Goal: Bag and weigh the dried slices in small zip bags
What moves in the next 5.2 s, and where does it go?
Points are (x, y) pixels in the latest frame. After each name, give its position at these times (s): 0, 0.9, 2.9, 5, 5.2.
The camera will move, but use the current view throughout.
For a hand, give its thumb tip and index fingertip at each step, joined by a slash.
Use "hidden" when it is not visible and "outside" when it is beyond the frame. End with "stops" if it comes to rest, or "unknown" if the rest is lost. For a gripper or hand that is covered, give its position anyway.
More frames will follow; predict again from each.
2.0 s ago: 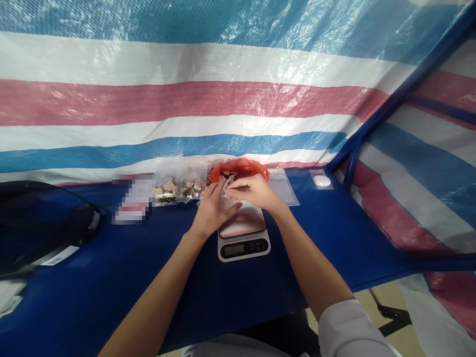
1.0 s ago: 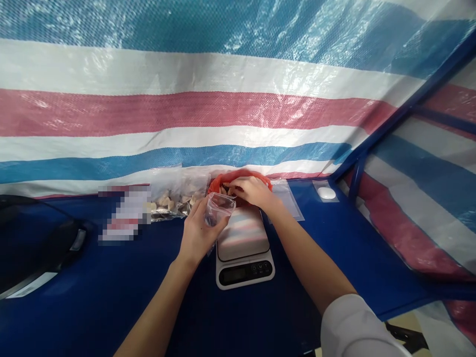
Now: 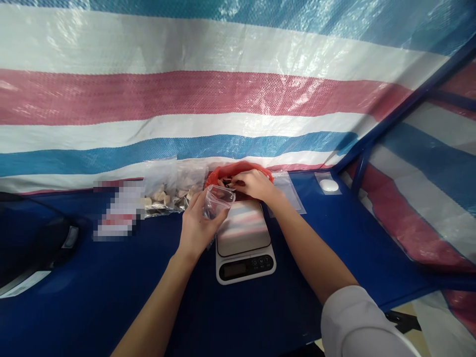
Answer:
left hand: (226, 205)/(216, 190) (236, 209)/(227, 184) (225, 206)/(216, 191) stops
right hand: (233, 186)/(230, 186) (235, 197)/(230, 197) (230, 185)/(228, 187) (238, 186)/(231, 186) (240, 184)/(233, 186)

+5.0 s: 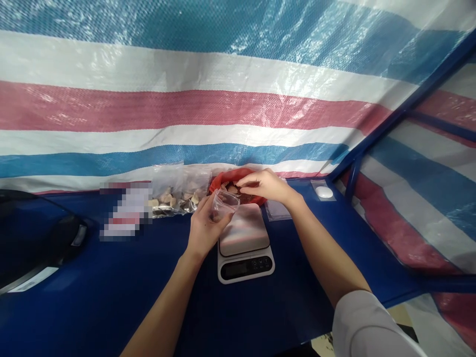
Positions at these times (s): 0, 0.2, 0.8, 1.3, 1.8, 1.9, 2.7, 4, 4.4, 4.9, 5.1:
small clear zip bag: (225, 205) (222, 206) (222, 205) (222, 205) (226, 206) (227, 206) (230, 211) (244, 221) stops
dried slice: hidden hidden hidden hidden (239, 187) (234, 195) hidden hidden hidden hidden hidden
left hand: (231, 211)/(223, 193) (230, 209)/(221, 193) (230, 209)/(221, 193) (229, 208)/(221, 194) (232, 211)/(225, 195) (233, 212)/(226, 193) (240, 217)/(232, 191) (213, 234)/(213, 217) stops
right hand: (240, 190)/(234, 190) (242, 189)/(234, 191) (229, 191)/(229, 192) (231, 190)/(232, 195) (240, 187)/(235, 185) (236, 195)/(230, 194) (233, 211)/(232, 215) (284, 224)/(279, 214) stops

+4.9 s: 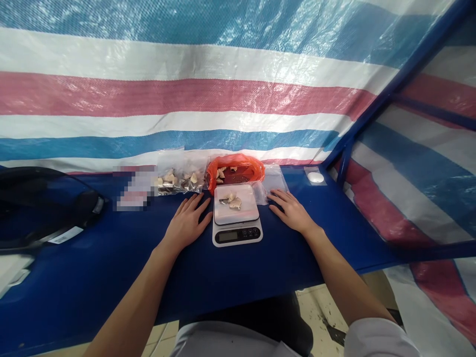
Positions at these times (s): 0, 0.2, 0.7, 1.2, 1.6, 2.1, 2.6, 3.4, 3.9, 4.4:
small clear zip bag: (237, 200) (237, 200) (240, 198) (232, 195) (225, 185) (214, 184) (215, 186) (222, 186) (221, 191) (226, 190)
left hand: (210, 214)/(210, 200) (210, 212)/(210, 199) (223, 207)/(227, 195) (239, 207)/(231, 176) (231, 192)/(226, 170) (218, 189)/(211, 172) (218, 190)/(210, 172) (224, 193)/(218, 171) (229, 198)/(224, 174) (234, 197)/(230, 174)
right hand: (271, 206)/(266, 197) (272, 205)/(267, 196) (259, 190)/(258, 184) (241, 188)/(240, 180) (231, 179)/(227, 168) (233, 171)/(228, 170) (228, 170)/(228, 170) (232, 169)/(229, 166) (225, 185)/(220, 189) (226, 186)/(224, 185)

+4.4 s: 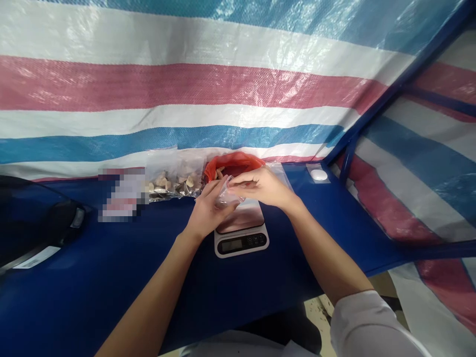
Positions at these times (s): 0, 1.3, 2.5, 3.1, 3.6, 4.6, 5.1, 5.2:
small clear zip bag: (228, 194) (239, 201) (239, 201) (239, 201) (243, 205) stops
left hand: (237, 202)/(232, 176) (207, 215)/(208, 202) (209, 222)/(209, 206) (209, 219)/(208, 206) (225, 212)/(226, 199) (241, 189)/(242, 182) (250, 188)/(248, 188) (244, 185)/(242, 186)
right hand: (230, 191)/(226, 190) (278, 200)/(274, 195) (274, 210)/(269, 198) (276, 206)/(272, 195) (267, 196)/(265, 187) (262, 197)/(257, 186) (262, 195)/(256, 186) (264, 191)/(259, 182)

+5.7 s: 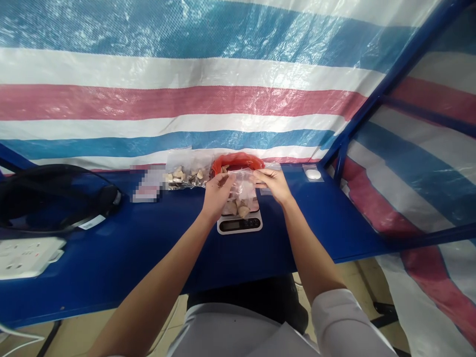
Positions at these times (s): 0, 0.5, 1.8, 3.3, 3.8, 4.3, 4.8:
left hand: (239, 174)/(236, 177) (237, 173)/(234, 179) (228, 176)/(227, 180) (232, 178)/(231, 182) stops
right hand: (254, 172)/(252, 173) (253, 172)/(252, 175) (251, 174)/(252, 178) (247, 177)/(247, 182) (244, 179)/(245, 182) (249, 177)/(247, 182) (248, 177)/(247, 182)

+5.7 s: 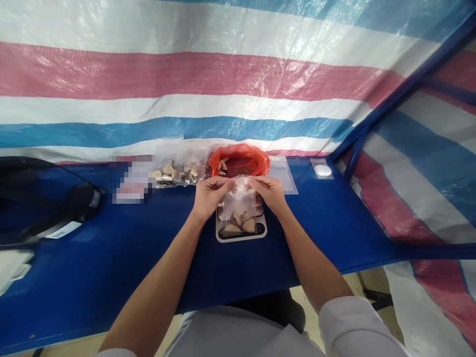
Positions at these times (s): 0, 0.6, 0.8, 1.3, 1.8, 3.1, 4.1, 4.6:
small clear zip bag: (240, 206) (240, 209) (240, 209) (240, 210) (238, 212) (242, 209) (243, 207) (226, 188)
left hand: (235, 183)/(234, 184) (238, 185)/(235, 184) (238, 185)/(236, 184) (241, 187)/(236, 185) (243, 189)/(238, 186) (237, 182)/(236, 186) (235, 181)/(235, 184) (212, 159)/(216, 167)
right hand: (248, 181)/(245, 184) (247, 184)/(244, 187) (247, 183)/(246, 187) (247, 185)/(243, 190) (245, 187)/(243, 193) (247, 183)/(246, 188) (252, 179)/(247, 185) (231, 187)/(229, 182)

